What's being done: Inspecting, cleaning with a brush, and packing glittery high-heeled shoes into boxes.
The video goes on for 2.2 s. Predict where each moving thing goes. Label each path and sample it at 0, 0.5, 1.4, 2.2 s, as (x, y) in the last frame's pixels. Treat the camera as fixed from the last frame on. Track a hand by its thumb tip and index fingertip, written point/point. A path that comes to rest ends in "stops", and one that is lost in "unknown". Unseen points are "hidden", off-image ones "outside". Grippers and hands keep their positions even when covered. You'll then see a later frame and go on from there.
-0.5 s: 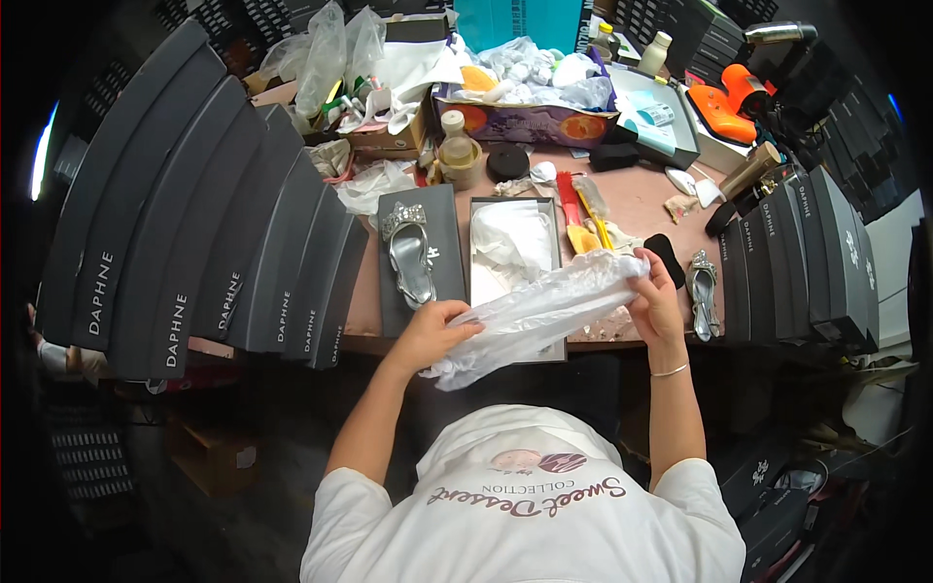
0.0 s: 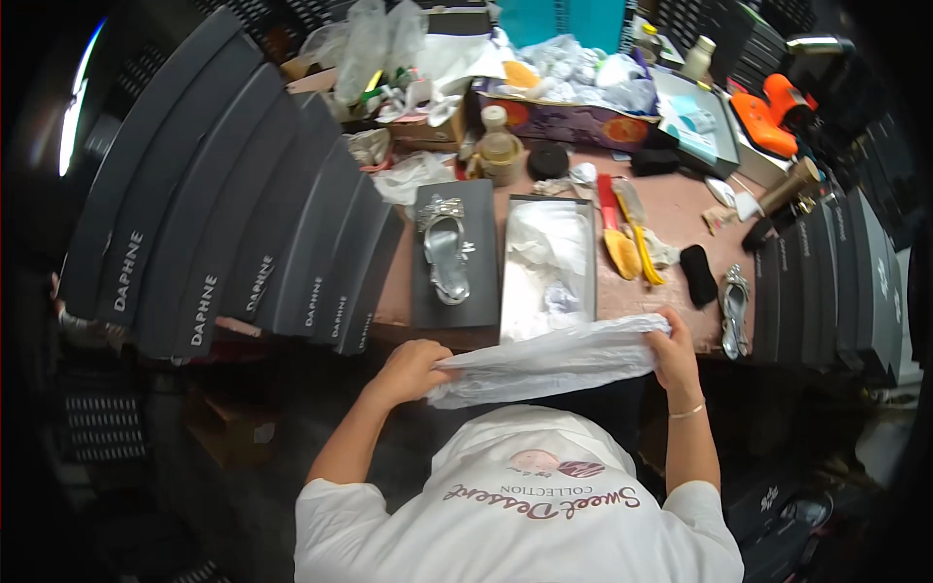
translucent white plastic bag: (548, 361) (520, 346) (522, 340) (512, 332)
left hand: (451, 375)/(449, 364) (399, 361)/(400, 346) (376, 328)/(391, 328) (384, 323)/(406, 294)
right hand: (643, 332)/(646, 323) (650, 316)/(653, 306) (672, 317)/(675, 321) (695, 322)/(697, 312)

